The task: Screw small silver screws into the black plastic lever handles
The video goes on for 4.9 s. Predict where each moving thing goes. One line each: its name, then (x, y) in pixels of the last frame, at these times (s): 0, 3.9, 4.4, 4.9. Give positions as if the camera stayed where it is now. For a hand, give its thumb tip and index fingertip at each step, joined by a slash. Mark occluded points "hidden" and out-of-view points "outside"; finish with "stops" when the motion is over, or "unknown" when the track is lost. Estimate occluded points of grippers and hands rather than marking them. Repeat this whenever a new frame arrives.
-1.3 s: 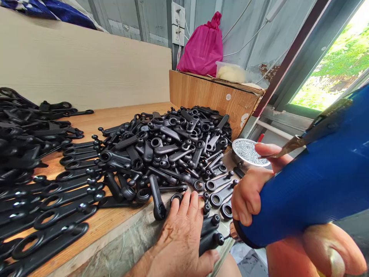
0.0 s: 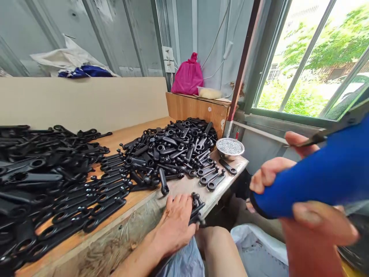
blue electric screwdriver: (316, 175) hidden hidden (230, 165)
bunch of black plastic lever handles: (195, 211) (214, 184) (198, 203) (179, 219)
left hand: (190, 223)/(191, 200) (221, 194)/(212, 178) (207, 215)/(195, 196) (184, 237)/(178, 209)

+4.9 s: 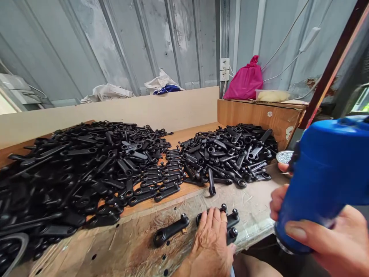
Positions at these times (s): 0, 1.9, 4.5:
blue electric screwdriver: (323, 181) (234, 134) (220, 154)
bunch of black plastic lever handles: (226, 225) (199, 227) hidden
black plastic lever handle: (171, 230) (167, 210) hidden
left hand: (229, 247)/(225, 214) (169, 210)/(173, 207) unknown
right hand: (280, 219)/(281, 208) (212, 157)/(220, 144) (200, 170)/(213, 145)

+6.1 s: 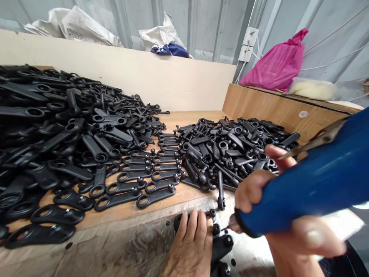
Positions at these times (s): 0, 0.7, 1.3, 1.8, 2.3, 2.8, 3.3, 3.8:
blue electric screwdriver: hidden (308, 163) (319, 181) (330, 199) (304, 175) (309, 180) hidden hidden
left hand: (209, 239)/(208, 220) (203, 244)/(209, 220) (211, 245)/(209, 220) outside/(211, 223) (207, 255)/(211, 221) (211, 254)/(211, 223) (211, 247)/(210, 220) unknown

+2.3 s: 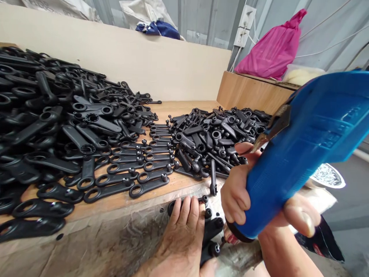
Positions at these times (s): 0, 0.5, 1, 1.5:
left hand: (200, 235)/(204, 206) (203, 234)/(204, 208) (203, 228)/(203, 205) unknown

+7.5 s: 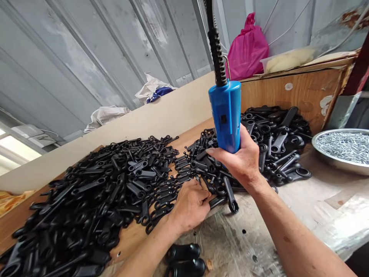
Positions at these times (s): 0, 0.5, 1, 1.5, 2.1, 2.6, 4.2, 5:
blue electric screwdriver: (227, 115) (226, 120) (217, 125) (217, 125) (194, 166) (179, 175) hidden (158, 203)
black plastic lever handle: (212, 203) (161, 244) hidden hidden (196, 235) (194, 234) (199, 233) (201, 232)
bunch of black plastic lever handles: (184, 262) (184, 262) (184, 262) (184, 262) (191, 260) (186, 256) (194, 265) (197, 270)
left hand: (204, 200)/(209, 206) (149, 239)/(157, 250) (182, 222)/(191, 221) (185, 228)/(186, 216) (195, 252)/(202, 234) (194, 249)/(201, 235) (206, 251)/(204, 234) (210, 254)/(206, 234)
right hand: (209, 148)/(219, 127) (205, 151)/(216, 136) (204, 154)/(212, 133) (197, 159)/(209, 147) (169, 204)/(178, 184) (160, 211)/(182, 167) unknown

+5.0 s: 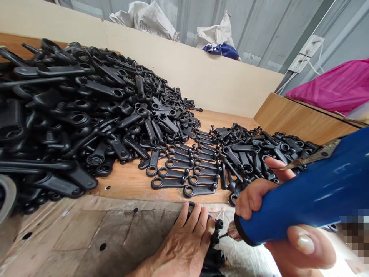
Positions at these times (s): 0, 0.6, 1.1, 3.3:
blue electric screwdriver: (308, 191) (304, 208) hidden (349, 225)
left hand: (211, 241)/(211, 221) (209, 240)/(212, 220) outside/(218, 221) outside/(219, 222)
right hand: (295, 233)/(274, 162) (258, 245)/(245, 202) unknown

